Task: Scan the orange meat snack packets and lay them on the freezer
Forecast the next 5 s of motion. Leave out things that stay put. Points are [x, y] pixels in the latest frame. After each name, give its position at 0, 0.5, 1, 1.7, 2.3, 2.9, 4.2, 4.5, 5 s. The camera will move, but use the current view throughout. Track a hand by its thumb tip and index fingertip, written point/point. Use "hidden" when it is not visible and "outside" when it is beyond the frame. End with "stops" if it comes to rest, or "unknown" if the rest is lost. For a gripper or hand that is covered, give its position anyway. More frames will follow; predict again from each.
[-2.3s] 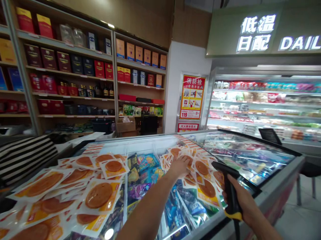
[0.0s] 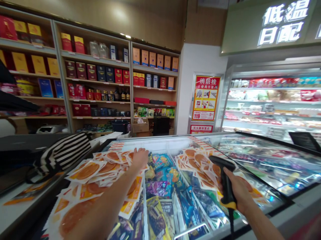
black and yellow barcode scanner: [226, 179] [234, 182] [219, 180] [190, 183] [213, 178] [237, 184] [229, 181] [208, 182] [197, 180]
orange meat snack packet: hidden [189, 153] [179, 148] [157, 150] [137, 157] [140, 155] [140, 155] [140, 155] hidden
orange meat snack packet: hidden hidden hidden hidden hidden hidden [186, 152] [170, 143] [160, 143]
left hand: [146, 155]/[149, 156] [192, 158]/[190, 157] [172, 146]/[173, 148] [151, 140]/[152, 143] [133, 150]/[135, 153] [170, 154]/[175, 152] [182, 151]/[182, 152] [165, 144]/[166, 145] [154, 145]/[156, 145]
right hand: [222, 169]/[221, 177] [230, 172]/[230, 181] [216, 169]/[214, 179] [187, 171]/[186, 183] [210, 168]/[208, 177] [233, 173]/[233, 182] [224, 171]/[224, 181] [206, 169]/[202, 179] [196, 167]/[192, 176]

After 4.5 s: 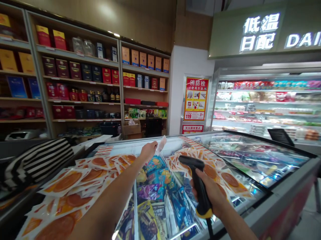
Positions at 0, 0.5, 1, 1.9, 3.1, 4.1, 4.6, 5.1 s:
black and yellow barcode scanner: [198, 183] [187, 181] [185, 179] [205, 178] [193, 180] [194, 176] [212, 179] [206, 180]
orange meat snack packet: [161, 145] [150, 145] [134, 151] [106, 166] stops
orange meat snack packet: hidden hidden hidden hidden [162, 151] [137, 180] stops
left hand: [156, 146]/[157, 147] [145, 148]/[147, 148] [126, 151]/[128, 151] [142, 158]/[148, 153] [152, 149]/[154, 148] [130, 168]/[133, 171] [166, 164]/[170, 161] [178, 165]/[182, 165]
right hand: [196, 170]/[193, 180] [186, 169]/[182, 178] [183, 168]/[180, 177] [202, 169]/[200, 175] [192, 169]/[188, 176] [193, 167]/[190, 173] [209, 170]/[209, 176] unknown

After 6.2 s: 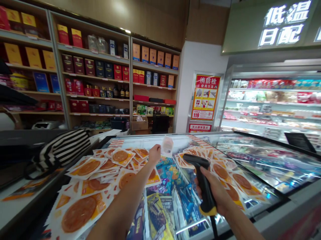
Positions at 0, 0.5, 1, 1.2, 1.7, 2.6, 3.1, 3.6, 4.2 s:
black and yellow barcode scanner: [203, 180] [205, 176] [213, 177] [217, 179] [219, 178] [194, 180] [192, 178] [192, 178] [204, 175]
orange meat snack packet: [167, 146] [159, 166] [148, 159] [143, 153] [143, 153] hidden hidden hidden hidden
orange meat snack packet: hidden hidden [188, 160] [188, 160] [189, 158] [166, 152] [163, 154] [159, 156] [155, 159]
left hand: [159, 148]/[162, 148] [153, 155]/[156, 157] [146, 163]/[149, 164] [171, 162]/[175, 162] [190, 164]/[191, 167] [160, 144]/[162, 148] [160, 146]/[161, 150] unknown
right hand: [200, 168]/[198, 176] [202, 166]/[200, 172] [210, 168]/[208, 176] [214, 169]/[213, 177] [217, 168]/[215, 176] [192, 168]/[188, 179] [189, 167]/[186, 174] [190, 166]/[186, 174] [201, 165]/[199, 173]

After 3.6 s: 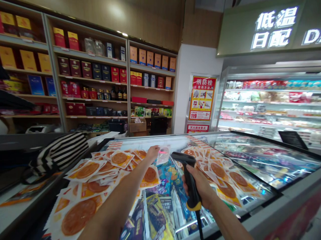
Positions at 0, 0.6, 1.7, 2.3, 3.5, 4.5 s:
black and yellow barcode scanner: [190, 177] [201, 174] [223, 178] [209, 174] [199, 175] [211, 178]
orange meat snack packet: [158, 157] [154, 160] [148, 168] [148, 168] [148, 168] hidden
orange meat snack packet: hidden [186, 162] [187, 160] [175, 157] [155, 147] [140, 169]
right hand: [188, 165]/[184, 173] [199, 164]/[197, 172] [220, 169]/[220, 176] [207, 166]/[205, 175] [196, 166]/[194, 172] [207, 168]/[207, 175]

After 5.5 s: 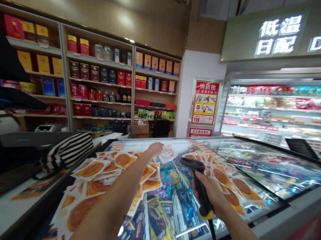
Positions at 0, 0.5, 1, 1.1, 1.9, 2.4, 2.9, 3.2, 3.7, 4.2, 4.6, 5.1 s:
black and yellow barcode scanner: [200, 183] [204, 181] [224, 183] [227, 185] [238, 185] [209, 184] [201, 181] [204, 179] [209, 180] [233, 183] [230, 182] [207, 177]
orange meat snack packet: [167, 153] [144, 156] [136, 155] [136, 155] [136, 155] [136, 155] [136, 155] hidden hidden hidden hidden hidden
orange meat snack packet: [190, 159] [190, 159] [190, 159] [190, 159] [190, 159] [170, 145] [165, 145] [151, 148] [144, 158] stops
orange meat snack packet: hidden hidden hidden hidden hidden [187, 159] [187, 159] [187, 159] [187, 159] [189, 158] [189, 157] [177, 151]
left hand: [160, 149]/[163, 150] [142, 150]/[145, 151] [140, 154]/[142, 156] [149, 155]/[152, 156] [196, 167]/[197, 169] [165, 150]/[166, 151] [157, 150]/[158, 150] [144, 149]/[146, 149] [141, 152]/[146, 151] [188, 166]/[188, 161] [189, 162]/[189, 164] [168, 146]/[169, 149]
right hand: [196, 172]/[195, 180] [200, 170]/[199, 177] [220, 174]/[220, 181] [223, 175]/[223, 182] [234, 175]/[233, 184] [207, 172]/[204, 181] [199, 169]/[195, 178] [201, 169]/[199, 178] [206, 170]/[204, 178] [228, 174]/[229, 183] [227, 173]/[228, 182] [206, 167]/[204, 174]

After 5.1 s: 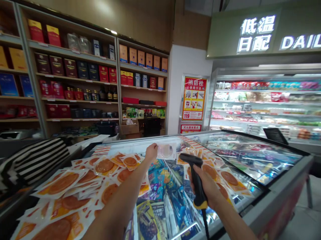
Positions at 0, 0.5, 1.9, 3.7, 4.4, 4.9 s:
black and yellow barcode scanner: [196, 177] [196, 178] [226, 179] [201, 177] [218, 176] [211, 177]
orange meat snack packet: [166, 151] [156, 151] [141, 159] stops
orange meat snack packet: hidden hidden [196, 178] [137, 167] stops
orange meat snack packet: hidden hidden [184, 158] [184, 158] [184, 157] [177, 155]
left hand: [157, 146]/[158, 150] [148, 146]/[149, 148] [189, 176]/[191, 174] [126, 164]/[133, 163] [184, 167]/[185, 158] [171, 156]/[172, 156]
right hand: [195, 166]/[193, 174] [193, 168]/[190, 177] [223, 169]/[223, 177] [198, 168]/[197, 177] [215, 166]/[215, 176] [209, 167]/[207, 174]

